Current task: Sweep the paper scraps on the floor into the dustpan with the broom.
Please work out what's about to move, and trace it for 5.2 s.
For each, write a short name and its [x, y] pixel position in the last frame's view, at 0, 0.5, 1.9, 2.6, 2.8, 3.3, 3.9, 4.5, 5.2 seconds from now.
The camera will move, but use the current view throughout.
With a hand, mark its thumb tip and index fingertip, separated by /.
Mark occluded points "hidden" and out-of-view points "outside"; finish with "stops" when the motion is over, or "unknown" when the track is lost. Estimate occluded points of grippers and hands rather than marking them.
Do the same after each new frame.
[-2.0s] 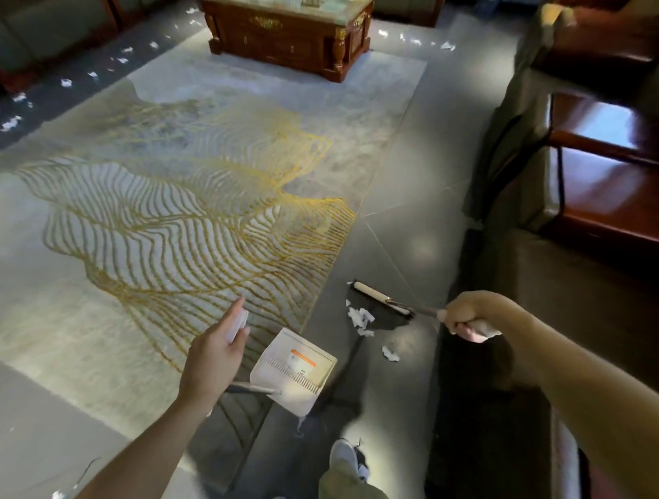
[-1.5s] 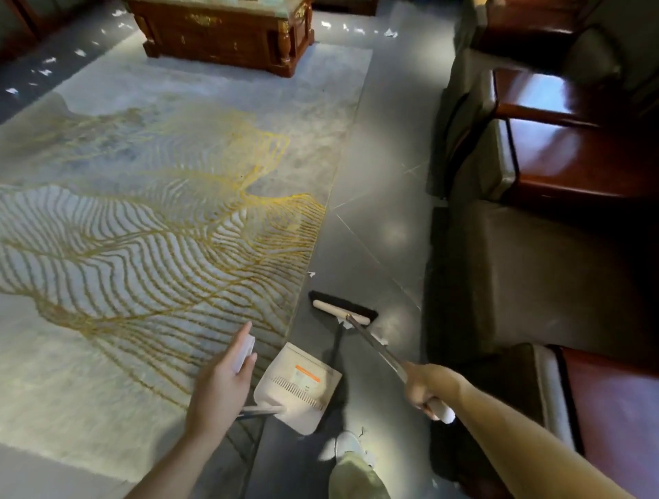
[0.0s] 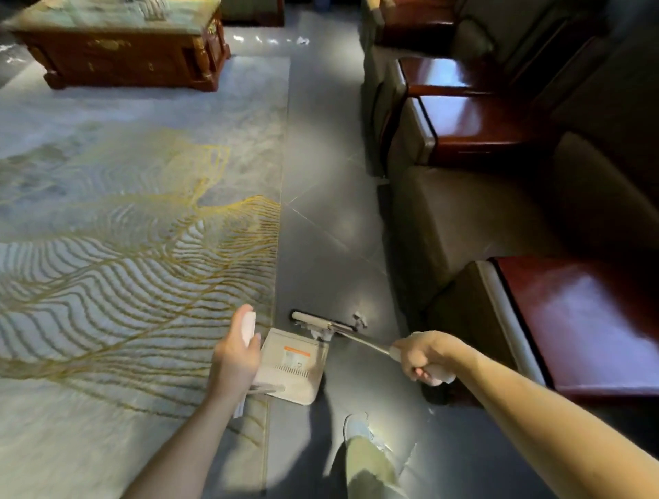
beige broom with metal handle: [366, 343] [386, 356] outside outside outside outside outside outside outside
beige long-handled dustpan: [290, 367] [266, 485] outside outside outside outside outside outside outside
small pile of white paper scraps: [320, 332] [306, 391] outside hidden hidden hidden hidden hidden hidden
left hand: [258, 334]/[250, 307] [220, 441]/[218, 400] outside outside outside outside outside outside outside
right hand: [414, 368]/[392, 359] [428, 398]/[408, 385] outside outside outside outside outside outside outside

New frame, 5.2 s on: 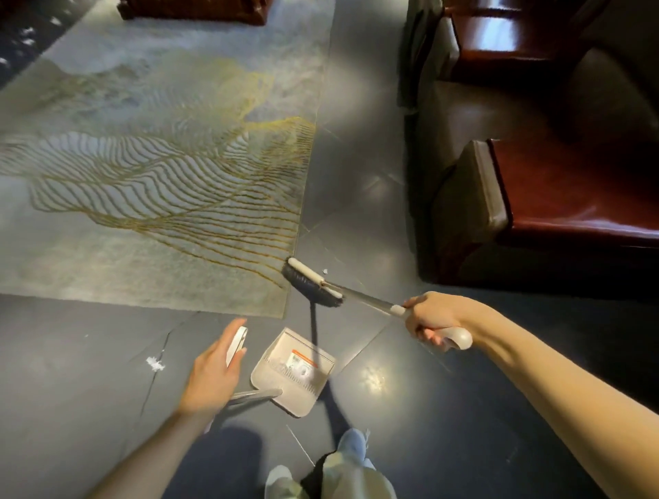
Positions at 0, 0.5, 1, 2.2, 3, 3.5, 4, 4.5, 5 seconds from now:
beige broom with metal handle: [364, 298] [345, 279] [301, 397] outside outside outside outside outside outside
beige long-handled dustpan: [293, 372] [268, 357] [236, 403] outside outside outside outside outside outside
ragged white paper scrap: [154, 364] [154, 364] [154, 364] [154, 364] [154, 364] outside outside hidden hidden
left hand: [241, 348]/[243, 319] [205, 353]/[202, 327] [202, 355]/[202, 325] outside outside outside outside outside outside
right hand: [410, 329]/[398, 325] [366, 317]/[365, 314] [357, 467]/[352, 470] outside outside outside outside outside outside

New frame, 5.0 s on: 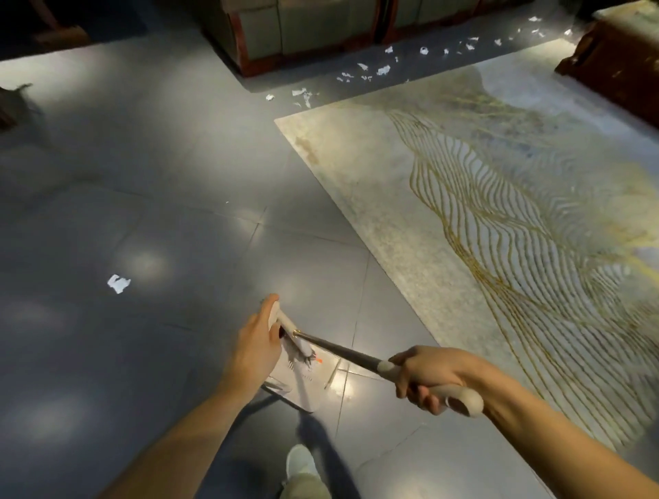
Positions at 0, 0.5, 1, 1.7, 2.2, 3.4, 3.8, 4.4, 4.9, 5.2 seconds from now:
beige broom with metal handle: [345, 353] [170, 260] [68, 200] outside outside outside outside outside outside outside
beige long-handled dustpan: [302, 377] [145, 341] [24, 272] outside outside outside outside outside outside outside
left hand: [275, 321]/[275, 296] [66, 327]/[52, 309] outside outside outside outside outside outside outside outside
right hand: [403, 393]/[386, 383] [198, 280]/[199, 283] [98, 213]/[94, 213] outside outside outside outside outside outside outside

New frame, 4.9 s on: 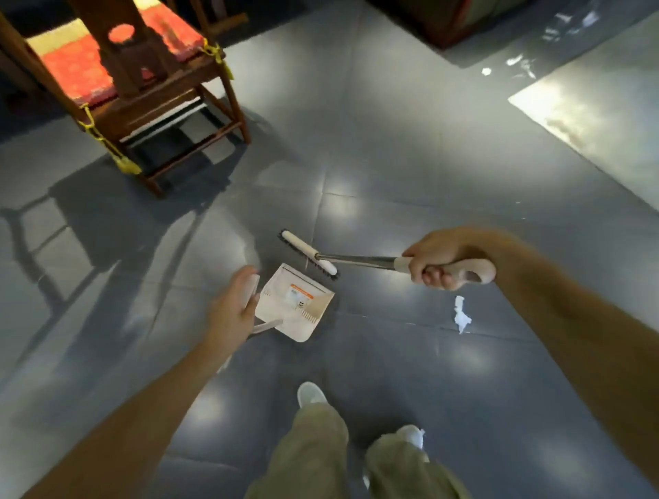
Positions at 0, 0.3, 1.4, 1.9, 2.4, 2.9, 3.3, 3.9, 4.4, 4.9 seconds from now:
beige broom with metal handle: [362, 260] [505, 305] [552, 354] [585, 368] outside outside outside outside outside outside
beige long-handled dustpan: [295, 302] [419, 321] [499, 312] [501, 319] [655, 320] outside outside outside outside outside
large torn white paper scrap: [461, 316] [461, 316] [461, 316] [506, 316] outside hidden hidden hidden hidden hidden
left hand: [254, 295]/[255, 271] [378, 286]/[384, 264] [501, 255]/[513, 241] [507, 266]/[526, 253] [656, 272]/outside outside outside outside outside outside
right hand: [417, 280]/[412, 277] [537, 352]/[533, 362] [562, 424]/[562, 417] outside/[644, 462] outside outside outside outside outside outside

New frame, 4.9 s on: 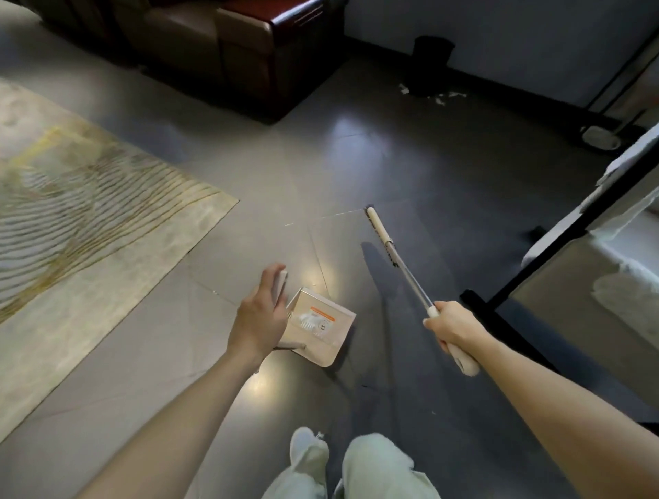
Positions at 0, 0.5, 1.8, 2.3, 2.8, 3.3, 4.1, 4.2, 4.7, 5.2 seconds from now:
beige broom with metal handle: [411, 279] [426, 205] outside outside outside hidden hidden hidden hidden hidden
beige long-handled dustpan: [316, 328] [361, 230] outside outside hidden hidden hidden hidden hidden hidden
left hand: [283, 291]/[283, 268] [335, 193]/[334, 180] outside unknown
right hand: [429, 319]/[432, 319] [451, 228]/[446, 234] outside outside outside unknown

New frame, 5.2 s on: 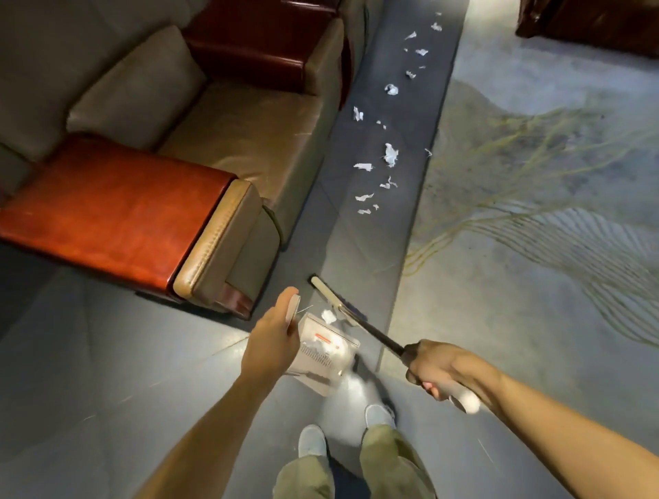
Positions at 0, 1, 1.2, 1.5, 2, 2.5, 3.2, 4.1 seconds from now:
beige broom with metal handle: [377, 334] [429, 195] [443, 158] [446, 116] [454, 84] [450, 74] [426, 93] [447, 49]
beige long-handled dustpan: [321, 355] [380, 206] [388, 171] [382, 139] [389, 105] [396, 98] [390, 97] [398, 79]
long crumpled white paper scrap: [390, 154] [390, 154] [390, 154] [390, 154] [390, 154] [390, 154] [392, 78] [387, 68]
flat white paper scrap: [364, 167] [364, 167] [364, 167] [364, 167] [364, 167] [364, 167] [386, 78] hidden
left hand: [298, 319]/[297, 292] [344, 181]/[338, 160] [350, 146]/[347, 128] [354, 121]/[356, 100] [358, 98]/[356, 87] [371, 95]/[366, 86] [372, 91]/[368, 80] [374, 60]/[371, 48]
right hand: [420, 377]/[411, 381] [460, 244]/[448, 229] [471, 194]/[457, 187] [469, 140]/[461, 137] [476, 99]/[471, 103] [479, 89]/[472, 84] [449, 102]/[442, 108] [487, 55]/[471, 59]

